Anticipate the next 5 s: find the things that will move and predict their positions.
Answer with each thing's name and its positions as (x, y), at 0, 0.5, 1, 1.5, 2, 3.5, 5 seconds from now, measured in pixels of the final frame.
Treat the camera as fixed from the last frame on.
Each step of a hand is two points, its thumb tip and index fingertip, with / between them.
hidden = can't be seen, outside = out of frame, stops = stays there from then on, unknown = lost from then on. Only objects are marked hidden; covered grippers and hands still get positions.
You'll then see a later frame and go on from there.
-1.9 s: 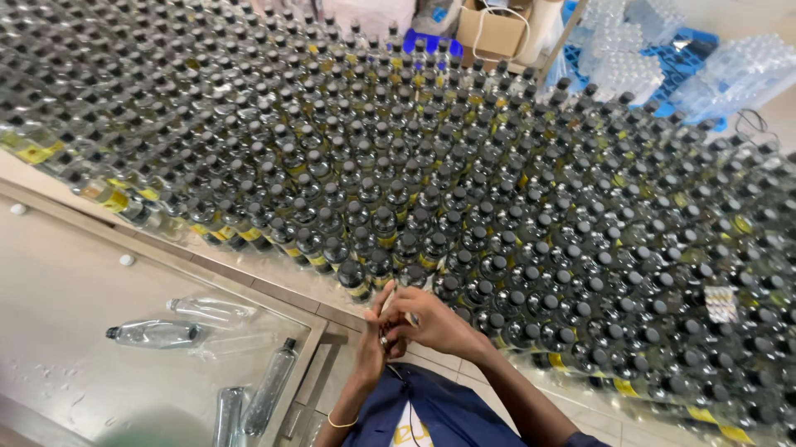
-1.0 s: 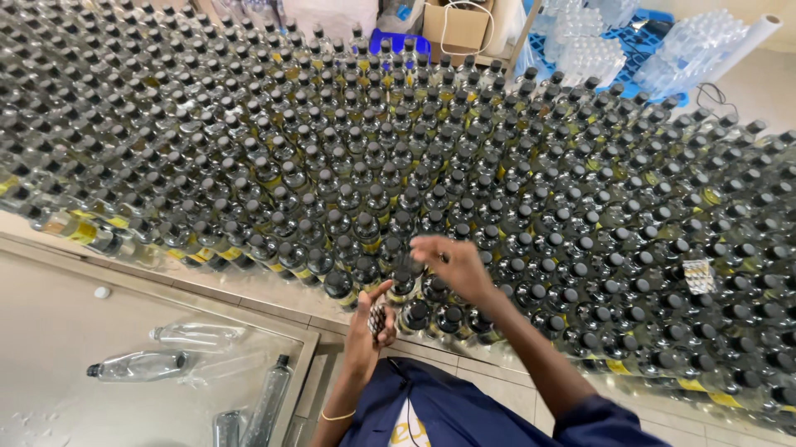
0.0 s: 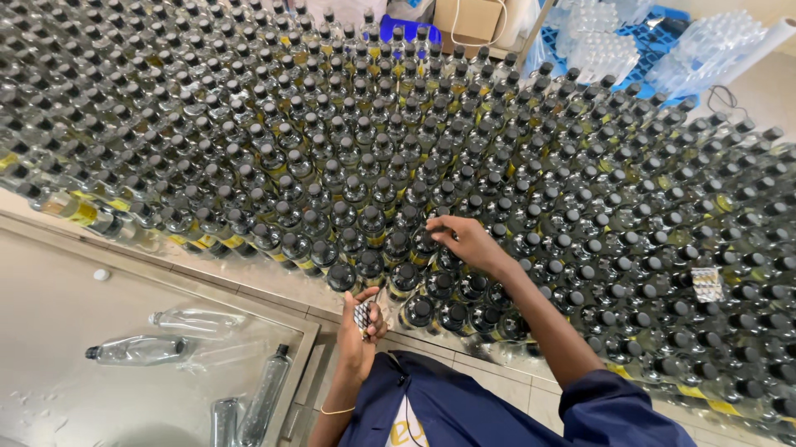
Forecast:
stack of patterned bottle cap seals: (362, 317) (369, 317) (414, 324) (428, 316) (383, 317) (417, 290) (383, 305)
left hand: (348, 294)/(377, 291) (351, 294)/(383, 291) (400, 291)/(438, 300) (415, 290)/(442, 312) (367, 293)/(399, 284) (399, 262)/(440, 279) (366, 280)/(397, 273)
right hand: (436, 238)/(426, 229) (433, 245)/(417, 221) (413, 309)/(406, 302) (444, 293)/(432, 288) (444, 206)/(433, 195) (417, 291)/(408, 268) (452, 188)/(453, 186)

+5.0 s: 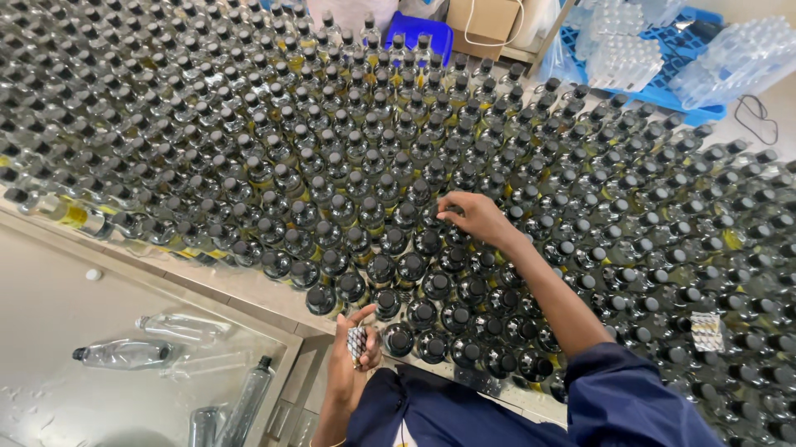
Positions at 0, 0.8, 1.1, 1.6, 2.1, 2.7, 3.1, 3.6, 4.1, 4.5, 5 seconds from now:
stack of patterned bottle cap seals: (357, 341) (391, 329) (408, 337) (380, 330) (370, 330) (386, 318) (408, 324) (403, 314) (384, 314) (387, 310) (425, 312)
left hand: (341, 315)/(375, 305) (375, 304)/(410, 328) (401, 310)/(432, 301) (370, 301)/(403, 292) (357, 304)/(391, 297) (371, 290)/(400, 275) (393, 290)/(428, 314) (392, 285)/(428, 282) (370, 286)/(407, 283) (373, 283)/(410, 278) (412, 286)/(440, 315)
right hand: (440, 217)/(441, 215) (399, 324)/(380, 311) (407, 327)/(401, 310) (453, 196)/(446, 192) (459, 197)/(458, 188) (439, 233)/(435, 233) (406, 308)/(411, 307) (447, 247)/(439, 252) (490, 195)/(485, 184) (484, 208)/(483, 187) (430, 319)/(424, 299)

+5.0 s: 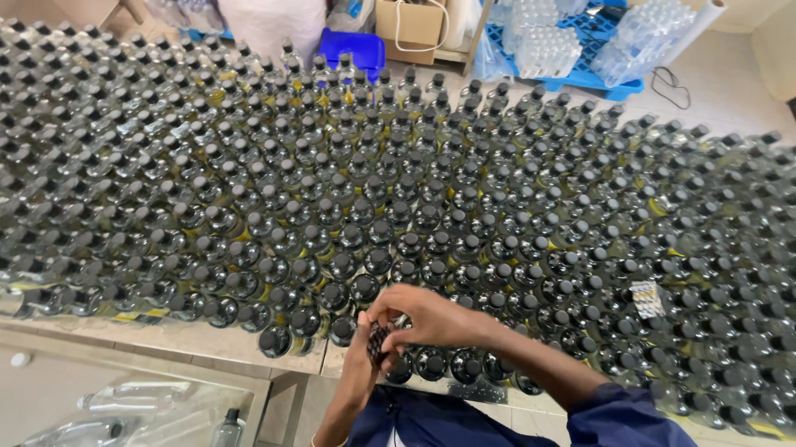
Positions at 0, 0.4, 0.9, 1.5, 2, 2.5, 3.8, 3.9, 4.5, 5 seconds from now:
stack of patterned bottle cap seals: (378, 339) (390, 356) (391, 358) (376, 360) (371, 359) (373, 360) (373, 362) (366, 367) (357, 373) (356, 378)
left hand: (362, 314)/(396, 338) (377, 327)/(395, 299) (383, 329)/(410, 347) (364, 331)/(389, 313) (357, 329)/(385, 313) (357, 332)/(386, 314) (356, 337)/(393, 320) (349, 340)/(387, 323) (338, 347)/(378, 332) (335, 353)/(375, 334)
right hand: (382, 346)/(374, 326) (391, 344)/(395, 338) (397, 333)/(384, 332) (461, 204)/(455, 191) (463, 227)/(459, 215) (464, 231)/(455, 204) (418, 245)/(410, 239) (414, 232)/(406, 221) (418, 242)/(414, 242) (418, 255)/(410, 241)

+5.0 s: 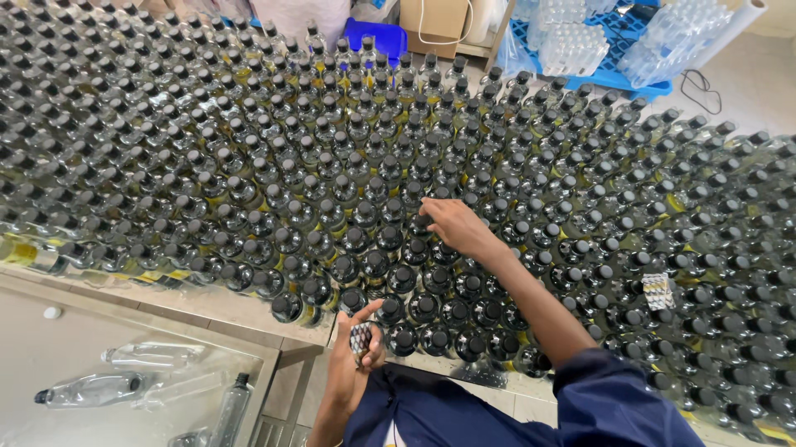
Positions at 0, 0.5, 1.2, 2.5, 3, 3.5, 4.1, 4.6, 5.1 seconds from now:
stack of patterned bottle cap seals: (361, 340) (403, 337) (377, 336) (419, 341) (475, 365) (414, 365) (348, 386) (338, 388) (360, 384)
left hand: (343, 314)/(382, 301) (393, 300)/(425, 326) (363, 307)/(399, 297) (401, 315)/(425, 296) (466, 333)/(498, 330) (398, 334)/(431, 320) (327, 359)/(365, 340) (318, 363)/(359, 345) (345, 362)/(376, 340)
right hand: (428, 231)/(421, 217) (406, 322)/(402, 312) (449, 208)/(445, 191) (427, 345)/(421, 327) (475, 351)/(469, 341) (438, 285)/(436, 277) (418, 254)/(414, 245) (420, 255)/(417, 246) (368, 384)/(357, 371)

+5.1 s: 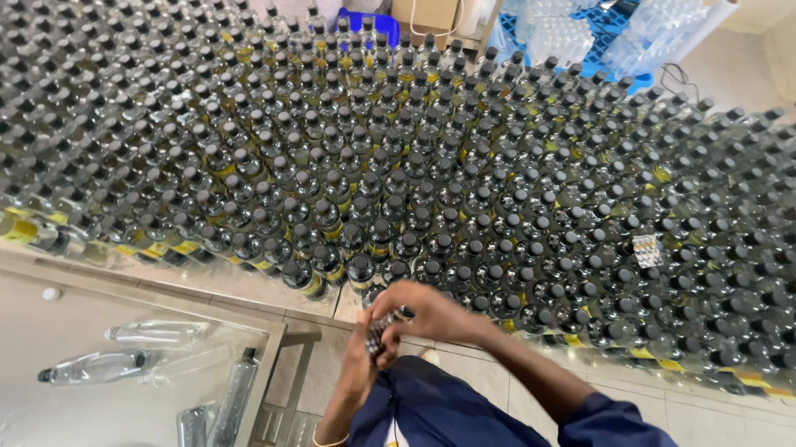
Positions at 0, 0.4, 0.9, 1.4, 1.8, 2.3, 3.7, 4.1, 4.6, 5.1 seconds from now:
stack of patterned bottle cap seals: (377, 335) (382, 348) (357, 342) (344, 342) (341, 349) (391, 362) (364, 340) (359, 334) (370, 343) (407, 349)
left hand: (362, 315)/(389, 298) (370, 317)/(400, 343) (341, 317)/(379, 306) (330, 317)/(368, 310) (325, 326)/(364, 318) (375, 329)/(395, 305) (346, 315)/(383, 306) (345, 309)/(381, 304) (353, 318)/(390, 313) (394, 326)/(424, 325)
right hand: (386, 333)/(375, 320) (383, 335)/(377, 324) (401, 232)/(397, 215) (412, 247)/(410, 246) (416, 246)/(412, 247) (397, 352)/(395, 350) (396, 285)/(390, 254) (393, 284)/(392, 269) (401, 285)/(388, 254) (474, 384)/(477, 342)

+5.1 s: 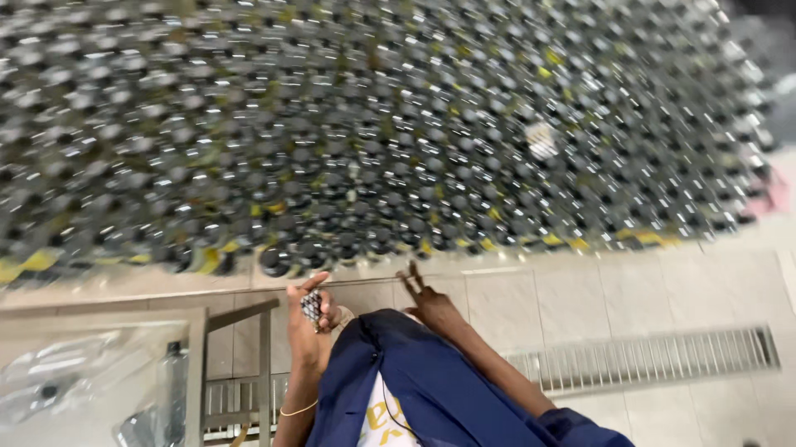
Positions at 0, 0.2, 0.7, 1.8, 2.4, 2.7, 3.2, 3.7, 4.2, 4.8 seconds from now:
stack of patterned bottle cap seals: (312, 305) (352, 299) (418, 304) (452, 313) (441, 303) (457, 301) (445, 309) (374, 332) (283, 328) (239, 325)
left hand: (291, 286)/(326, 277) (336, 277)/(369, 273) (404, 279)/(434, 278) (444, 287)/(468, 288) (432, 279)/(453, 280) (451, 275)/(472, 277) (424, 276)/(456, 267) (367, 298)/(394, 315) (257, 303)/(299, 288) (205, 308)/(253, 282)
right hand: (407, 314)/(400, 274) (469, 301)/(467, 269) (491, 304)/(501, 279) (625, 275)/(637, 249) (649, 270)/(677, 252) (580, 290)/(572, 273) (454, 312)/(451, 289) (372, 322)/(366, 300) (278, 298)/(271, 296) (249, 276)/(244, 272)

